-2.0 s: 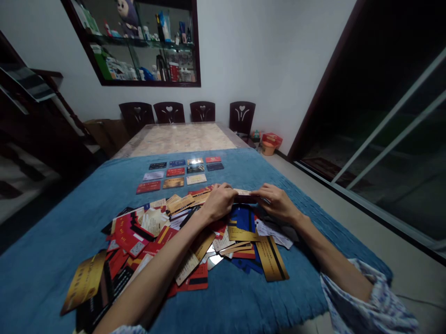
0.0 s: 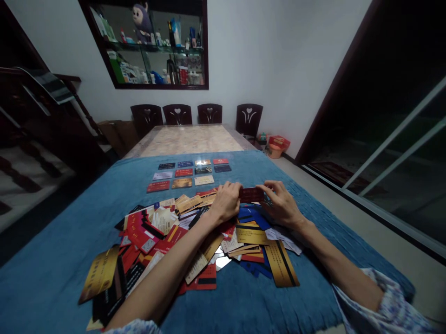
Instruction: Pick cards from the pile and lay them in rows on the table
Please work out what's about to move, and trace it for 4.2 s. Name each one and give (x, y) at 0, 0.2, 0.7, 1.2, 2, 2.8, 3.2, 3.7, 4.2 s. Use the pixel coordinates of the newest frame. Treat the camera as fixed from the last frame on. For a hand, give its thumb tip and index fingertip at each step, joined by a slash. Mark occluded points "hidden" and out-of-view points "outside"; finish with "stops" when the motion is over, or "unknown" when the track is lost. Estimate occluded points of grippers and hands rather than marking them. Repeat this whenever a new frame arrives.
red card: (252, 195) (251, 194) (245, 192) (219, 195) (183, 192) (157, 189) stops
left hand: (237, 198)/(242, 192) (237, 200)/(241, 190) (235, 195)/(235, 188) (211, 201)/(213, 191) (176, 200)/(183, 187) (151, 197)/(158, 187) (149, 195)/(156, 187) (149, 194)/(155, 191) (148, 196)/(154, 193)
right hand: (262, 198)/(255, 186) (261, 198)/(255, 185) (254, 197)/(250, 184) (230, 200)/(225, 187) (196, 197)/(194, 188) (171, 194)/(173, 188) (168, 193)/(169, 187) stops

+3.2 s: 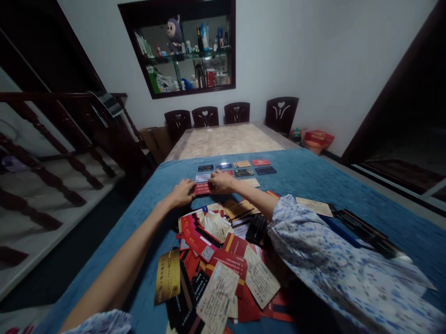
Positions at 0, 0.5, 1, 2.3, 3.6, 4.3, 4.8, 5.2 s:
left hand: (194, 195)/(199, 187) (193, 195)/(198, 191) (192, 196)/(197, 193) (192, 196)/(195, 188) (234, 219)/(235, 215) (263, 245)/(261, 237) (250, 237)/(254, 237) (240, 222)/(245, 229)
right hand: (212, 194)/(212, 188) (210, 193)/(212, 187) (212, 192)/(212, 188) (215, 189)/(215, 185) (268, 215)/(257, 214) (271, 228)/(256, 226) (267, 227)/(257, 226) (265, 218)/(254, 213)

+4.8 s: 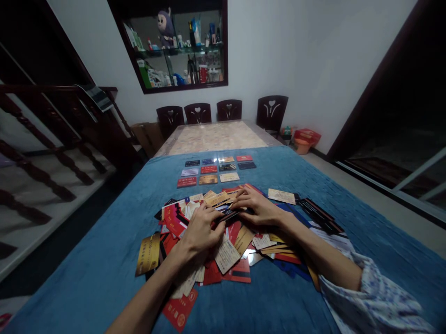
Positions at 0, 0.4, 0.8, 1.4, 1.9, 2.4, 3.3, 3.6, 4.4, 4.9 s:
black card: (228, 214) (225, 208) (225, 205) (224, 204) (223, 202) (224, 203) (209, 198) (203, 190) (193, 173) (191, 166)
left hand: (222, 222)/(226, 222) (215, 210)/(219, 216) (210, 209)/(219, 198) (209, 209)/(216, 200) (209, 208)/(217, 198) (211, 214)/(216, 193) (199, 207)/(204, 196) (194, 199)/(198, 190) (185, 179)/(189, 173) (184, 172)/(188, 166)
right hand: (238, 214)/(229, 213) (237, 206)/(227, 202) (239, 204)/(227, 197) (238, 204)/(226, 196) (237, 207)/(225, 193) (234, 208)/(225, 192) (221, 204)/(214, 192) (214, 197)/(208, 186) (201, 178)/(200, 172) (198, 170)/(198, 166)

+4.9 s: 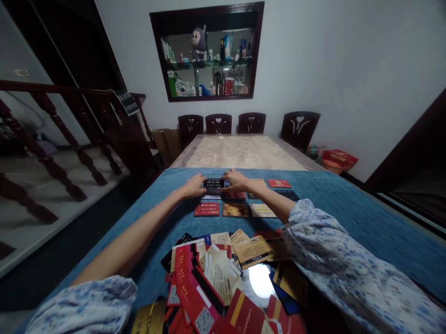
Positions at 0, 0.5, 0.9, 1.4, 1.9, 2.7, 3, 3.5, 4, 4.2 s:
left hand: (204, 191)/(208, 183) (203, 185)/(208, 182) (204, 186)/(208, 185) (205, 186)/(208, 184) (202, 185)/(205, 180) (207, 198)/(210, 193) (216, 210)/(221, 206) (249, 253)/(244, 250) (253, 262)/(245, 257) (253, 262)/(246, 257)
right hand: (221, 192)/(220, 185) (220, 187)/(219, 181) (220, 187)/(221, 182) (221, 186)/(221, 183) (224, 184)/(221, 178) (249, 202)/(248, 206) (263, 219)/(262, 225) (266, 251)/(259, 241) (267, 256)/(260, 248) (265, 257)/(259, 247)

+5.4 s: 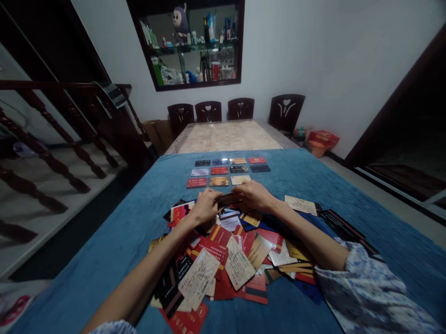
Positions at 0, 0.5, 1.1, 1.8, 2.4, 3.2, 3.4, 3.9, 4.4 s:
tan card with blue emblem: (228, 199) (226, 196) (224, 193) (226, 194) (229, 195) (237, 177) (238, 171) (239, 162) (238, 159)
left hand: (215, 203)/(226, 201) (214, 199)/(220, 193) (214, 196)/(219, 191) (217, 203)/(220, 188) (219, 204)/(222, 194) (228, 185)/(229, 178) (230, 178)/(232, 172) (232, 169)/(232, 166) (232, 165)/(232, 163)
right hand: (239, 195)/(233, 194) (237, 195)/(231, 188) (232, 202)/(229, 187) (237, 201)/(233, 189) (239, 201)/(236, 192) (247, 183)/(247, 180) (247, 177)/(247, 174) (248, 167)/(247, 165) (246, 163)/(245, 162)

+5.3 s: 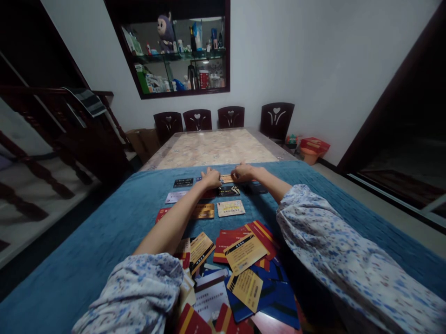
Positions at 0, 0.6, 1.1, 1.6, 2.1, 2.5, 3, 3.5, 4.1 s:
left hand: (220, 185)/(219, 184) (219, 185)/(221, 183) (219, 182)/(223, 178) (214, 190)/(220, 186) (217, 216)/(224, 210) (232, 239)/(237, 233) (249, 272)/(236, 264) (241, 266)/(234, 266) (234, 251)/(231, 262)

